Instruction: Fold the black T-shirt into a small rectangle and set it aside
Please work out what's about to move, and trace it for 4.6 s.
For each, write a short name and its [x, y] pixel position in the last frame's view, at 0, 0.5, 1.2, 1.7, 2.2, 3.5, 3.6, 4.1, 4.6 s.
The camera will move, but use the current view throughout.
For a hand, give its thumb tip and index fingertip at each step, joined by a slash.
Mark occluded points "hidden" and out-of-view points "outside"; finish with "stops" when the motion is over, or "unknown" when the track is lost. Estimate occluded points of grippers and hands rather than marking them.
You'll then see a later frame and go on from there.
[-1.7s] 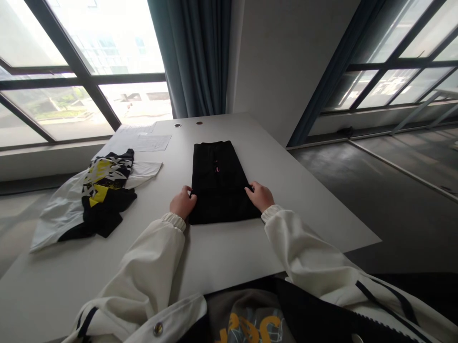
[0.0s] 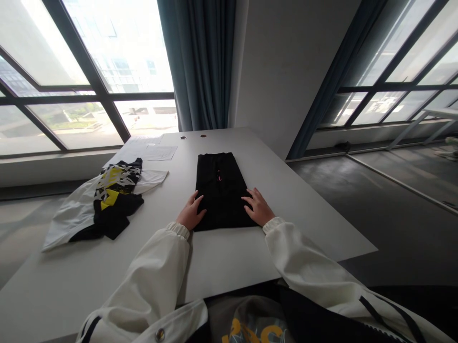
black T-shirt: [221, 192] [221, 193] [225, 210] [227, 213] [227, 213] [229, 211] [229, 214] [230, 223] [230, 223]
left hand: [205, 210]/[205, 196] [194, 230]/[206, 223] [194, 254]/[205, 251] [202, 222]/[209, 213] [203, 182]/[203, 176] [203, 175]/[202, 166] [202, 182]/[201, 168] [196, 196]/[204, 195] [195, 199]/[201, 198]
right hand: [245, 207]/[240, 200] [258, 222]/[245, 219] [273, 245]/[262, 247] [255, 221]/[249, 218] [242, 184]/[239, 178] [244, 176]/[241, 173] [244, 180]/[242, 177] [252, 193]/[245, 194] [253, 194]/[245, 196]

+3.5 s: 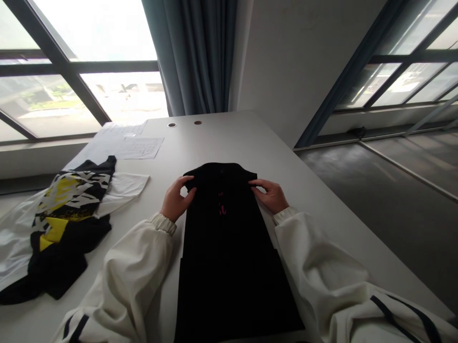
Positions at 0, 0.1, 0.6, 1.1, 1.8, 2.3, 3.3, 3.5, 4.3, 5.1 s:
black T-shirt: [230, 250] [231, 254] [232, 261] [232, 263] [231, 264] [231, 264] [231, 264] [231, 264] [229, 267] [230, 284]
left hand: [193, 189]/[191, 175] [193, 198]/[190, 178] [185, 217]/[195, 215] [182, 224]/[191, 222] [216, 212]/[217, 195] [203, 215]/[202, 196] [170, 280]/[190, 270] [172, 293]/[187, 285] [175, 330]/[206, 315] [164, 334]/[182, 322]
right hand: [252, 188]/[248, 183] [252, 193]/[249, 189] [261, 211]/[252, 212] [263, 213]/[252, 216] [237, 207]/[236, 191] [247, 208]/[244, 190] [283, 271]/[267, 265] [289, 292]/[270, 271] [293, 319]/[270, 299] [316, 304]/[300, 295]

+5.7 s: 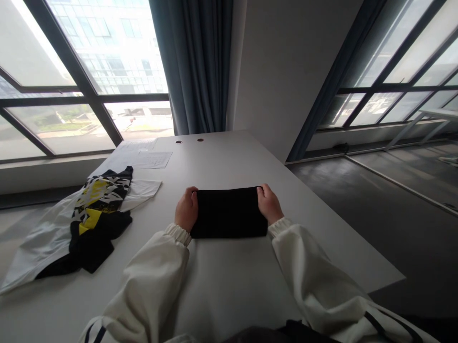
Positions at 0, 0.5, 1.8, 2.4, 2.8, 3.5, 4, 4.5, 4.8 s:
left hand: [194, 194]/[197, 191] [195, 197]/[195, 198] [198, 199]/[202, 194] [211, 228]/[213, 212] [201, 223]/[205, 212] [202, 218]/[204, 221] [212, 228]/[213, 227] [203, 218]/[204, 221] [211, 227]/[211, 227]
right hand: [257, 187]/[255, 192] [250, 193]/[251, 194] [242, 202]/[242, 191] stops

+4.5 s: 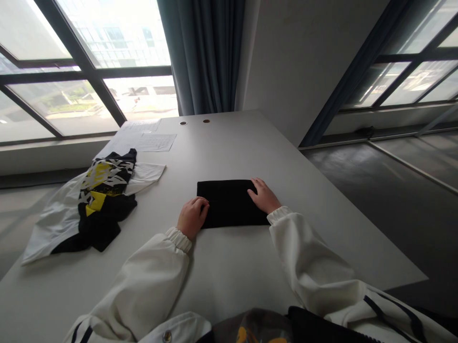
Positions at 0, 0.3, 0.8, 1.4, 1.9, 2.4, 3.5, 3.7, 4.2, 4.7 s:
left hand: [207, 205]/[209, 208] [215, 214]/[216, 214] [207, 205]/[208, 207] [185, 194]/[190, 201] [205, 205]/[207, 190] [204, 204]/[206, 191] [207, 190]/[207, 180] [222, 202]/[220, 188] [223, 228]/[230, 204] [209, 219]/[213, 201]
right hand: [248, 189]/[250, 179] [248, 189]/[250, 179] [248, 189]/[250, 179] [248, 190]/[250, 178] [225, 211]/[223, 193] [241, 196]/[237, 185] [255, 187]/[252, 179] [255, 188]/[252, 178] [235, 217]/[231, 198] [250, 198]/[248, 188]

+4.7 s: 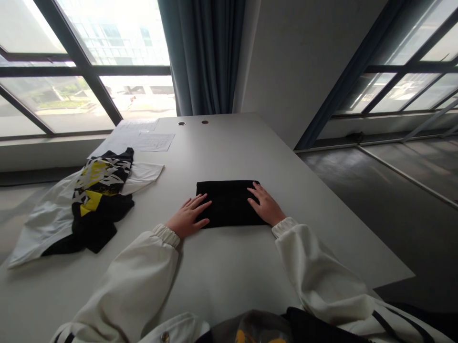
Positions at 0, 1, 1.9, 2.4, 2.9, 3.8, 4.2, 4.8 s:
left hand: [208, 219]/[212, 202] [203, 189]/[203, 184] [202, 189]/[201, 182] [203, 189]/[206, 183] [203, 188]/[206, 183] [197, 185]/[194, 173] [216, 190]/[217, 180] [209, 198]/[209, 186]
right hand: [248, 199]/[246, 189] [256, 184]/[251, 180] [256, 187]/[254, 176] [255, 187]/[250, 183] [254, 188]/[249, 183] [257, 185]/[255, 174] [243, 190]/[237, 179] [248, 186]/[247, 175]

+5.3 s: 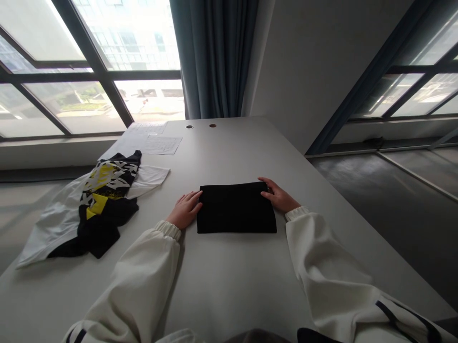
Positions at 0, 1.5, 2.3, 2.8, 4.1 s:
black T-shirt: [235, 208] hidden [278, 150] stops
left hand: [200, 203]/[203, 192] [197, 199]/[200, 200] [198, 200]/[200, 201] [198, 201]/[200, 201] [199, 216]/[203, 205]

